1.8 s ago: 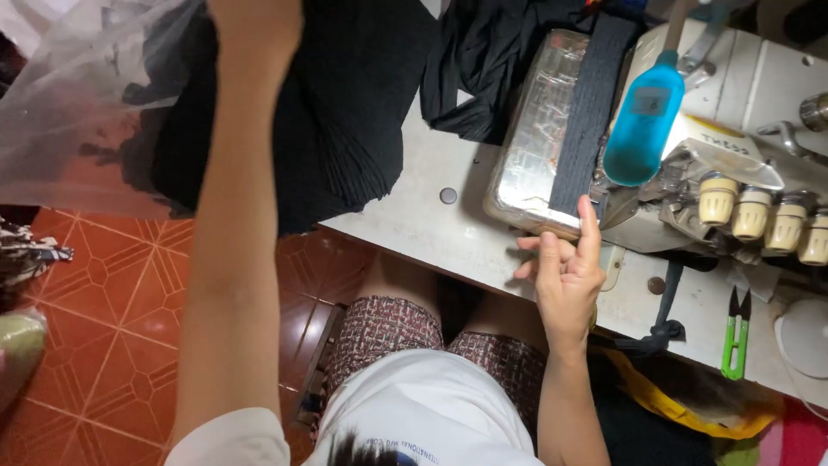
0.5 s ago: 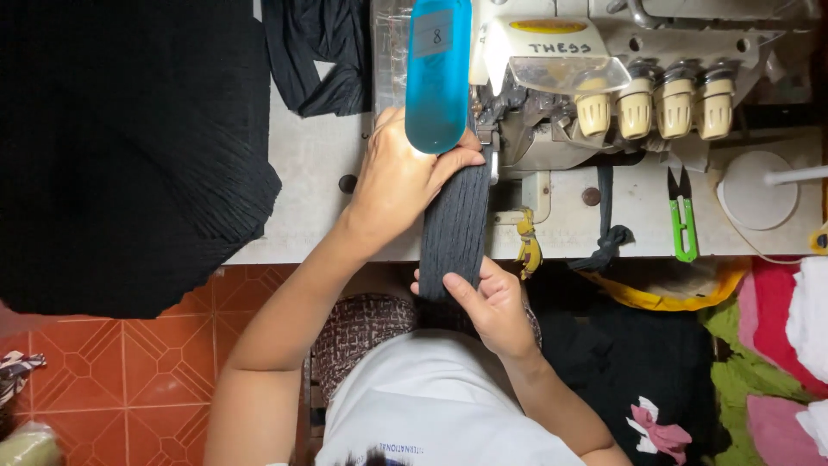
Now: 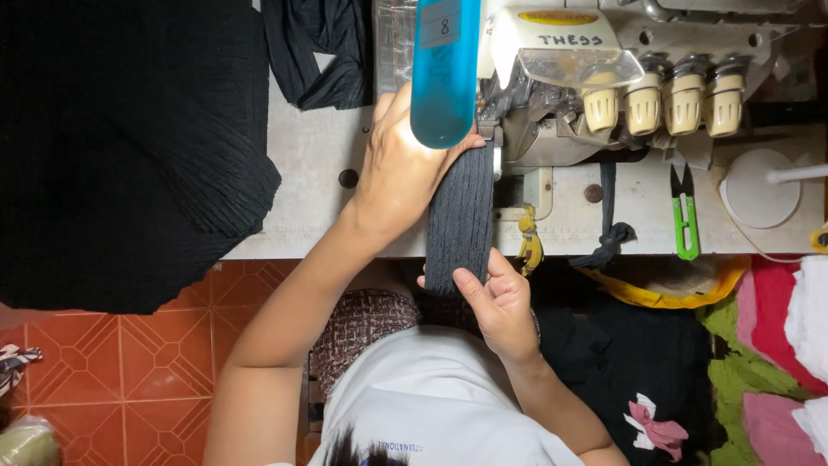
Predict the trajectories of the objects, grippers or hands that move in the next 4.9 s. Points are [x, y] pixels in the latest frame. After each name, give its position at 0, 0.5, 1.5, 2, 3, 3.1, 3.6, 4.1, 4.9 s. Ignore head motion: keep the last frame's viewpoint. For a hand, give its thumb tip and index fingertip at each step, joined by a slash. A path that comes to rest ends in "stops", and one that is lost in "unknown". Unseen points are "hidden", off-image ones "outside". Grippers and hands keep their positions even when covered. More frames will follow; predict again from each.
black fabric strip: [462, 201] [459, 183] [439, 80] [437, 37] hidden hidden hidden hidden hidden
black fabric strip: hidden hidden hidden hidden [353, 226] [409, 226] [475, 209] [471, 195] [449, 158]
left hand: [482, 137]/[464, 121] [455, 95]/[452, 66] [452, 114]/[441, 48] [383, 37]/outside [431, 328]/[414, 344] [449, 340]/[439, 351] [478, 218]/[477, 170] [459, 186]/[470, 139] [460, 113]/[435, 55]
right hand: [455, 272]/[446, 249] [452, 282]/[490, 230] [464, 207]/[469, 168] [450, 201]/[476, 146] [351, 181]/[325, 147] [415, 176]/[406, 117] [469, 227]/[466, 201] [458, 237]/[475, 193] [454, 263]/[476, 220]

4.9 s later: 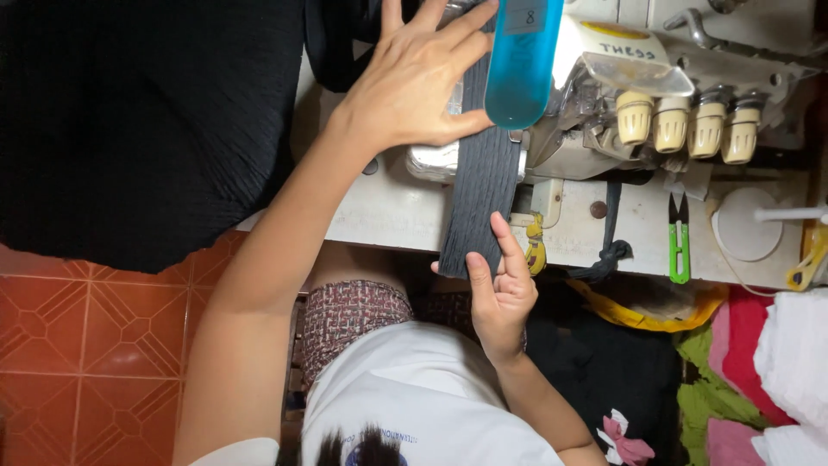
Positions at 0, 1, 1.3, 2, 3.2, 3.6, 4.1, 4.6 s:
black fabric strip: [486, 153] [478, 13] [478, 13] [478, 13] hidden hidden hidden hidden
black fabric strip: hidden hidden hidden [454, 205] [498, 168] [485, 162] [478, 95] [472, 23]
left hand: [497, 113]/[482, 54] outside [284, 162]/[252, 160] [451, 309]/[441, 325] [498, 181]/[496, 122] [492, 124]/[493, 51] unknown
right hand: [472, 256]/[496, 217] [477, 192]/[507, 143] [455, 220]/[465, 178] [441, 128]/[403, 101] [474, 266]/[515, 222] [473, 270]/[497, 239] [482, 216]/[498, 181] [474, 182]/[502, 138]

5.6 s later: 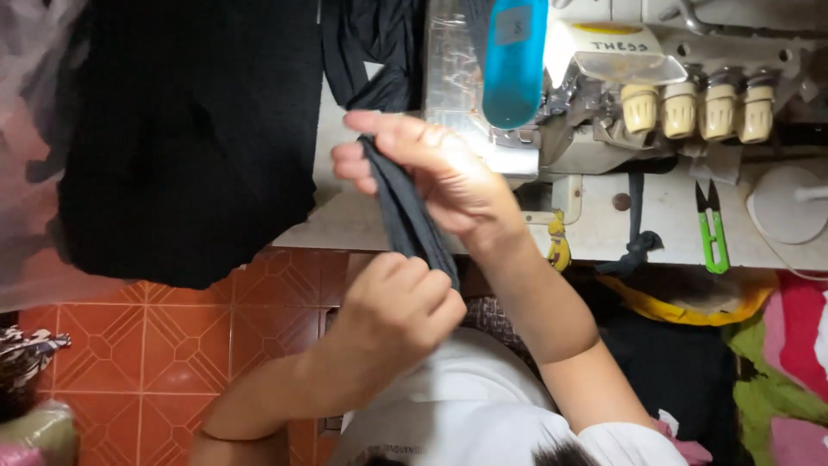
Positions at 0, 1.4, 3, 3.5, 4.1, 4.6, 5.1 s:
black fabric strip: [409, 217] [518, 179] [497, 157] [488, 81] [466, 38] stops
left hand: [445, 283]/[433, 312] [541, 312]/[546, 248] [510, 97]/[493, 47] [498, 29]/outside [356, 98]/[315, 78] [271, 175]/[268, 181] [492, 296]/[479, 297]
right hand: [383, 141]/[352, 122] [502, 196]/[473, 194] [498, 243]/[514, 212] [500, 197]/[511, 161] [489, 203]/[512, 155] [367, 190]/[332, 189] [461, 143]/[436, 124]

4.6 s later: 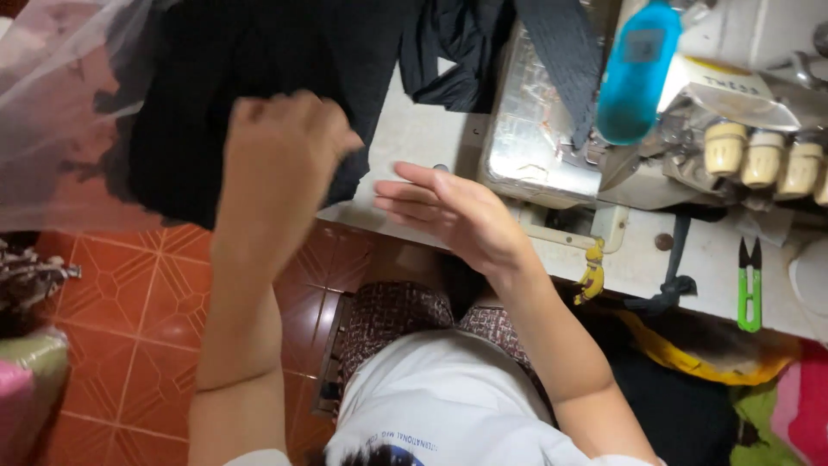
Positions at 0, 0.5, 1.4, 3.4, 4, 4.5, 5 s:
black fabric strip: hidden [577, 188] [597, 206] [557, 56] stops
black fabric strip: hidden hidden hidden hidden [325, 119] [321, 118] [478, 193]
left hand: [345, 148]/[341, 154] [543, 305]/[528, 303] [564, 196]/[583, 162] unknown
right hand: [435, 180]/[397, 173] [543, 152]/[515, 130] [550, 245]/[554, 215] [530, 216]/[563, 174] [439, 179]/[413, 168] [422, 163]/[393, 154] [466, 119]/[439, 91]

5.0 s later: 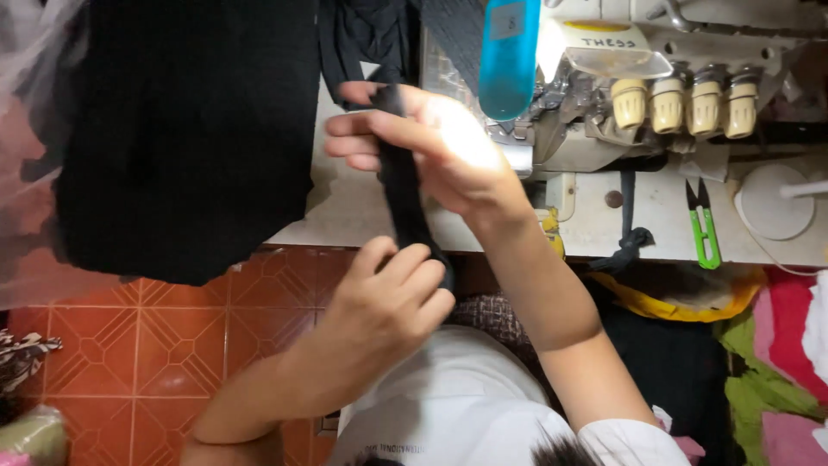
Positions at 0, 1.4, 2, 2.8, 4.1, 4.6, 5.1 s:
black fabric strip: [404, 192] [477, 210] [494, 206] [508, 191] [482, 149] [467, 80] [458, 45]
left hand: [432, 281]/[419, 314] [498, 155]/[470, 153] [495, 155]/[491, 152] [487, 179]/[508, 152] [483, 83]/[478, 44] unknown
right hand: [372, 123]/[348, 99] [484, 208]/[480, 196] [480, 215]/[498, 198] [493, 220]/[484, 208] [487, 238]/[503, 201] [493, 195]/[501, 161] [481, 204]/[506, 156]

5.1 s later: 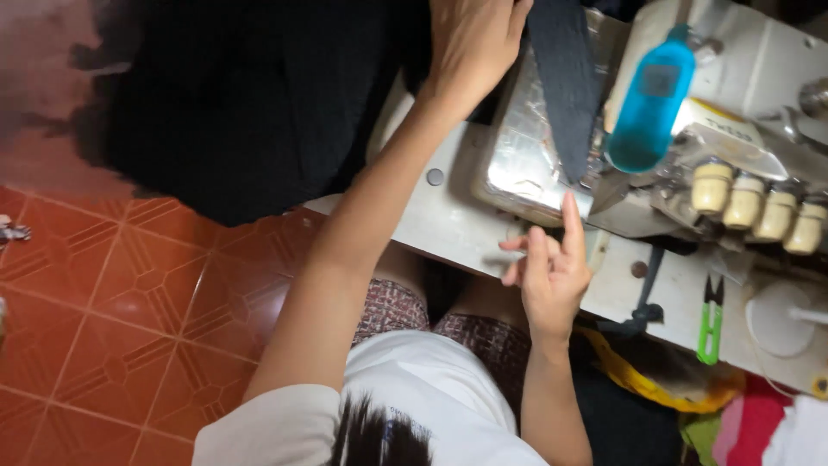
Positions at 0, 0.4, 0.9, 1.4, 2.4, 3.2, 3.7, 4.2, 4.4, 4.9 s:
black fabric strip: hidden [314, 84] [403, 143] [588, 198] [577, 238] [583, 185] [589, 119] [587, 73] stops
right hand: [536, 233]/[574, 195] [489, 248]/[476, 232] [396, 118]/[387, 130] [529, 244]/[520, 237] [515, 305]/[537, 279] [538, 261]/[563, 232] [562, 227]/[575, 198] [548, 240]/[568, 205] [518, 263]/[521, 232] [467, 239]/[453, 217]

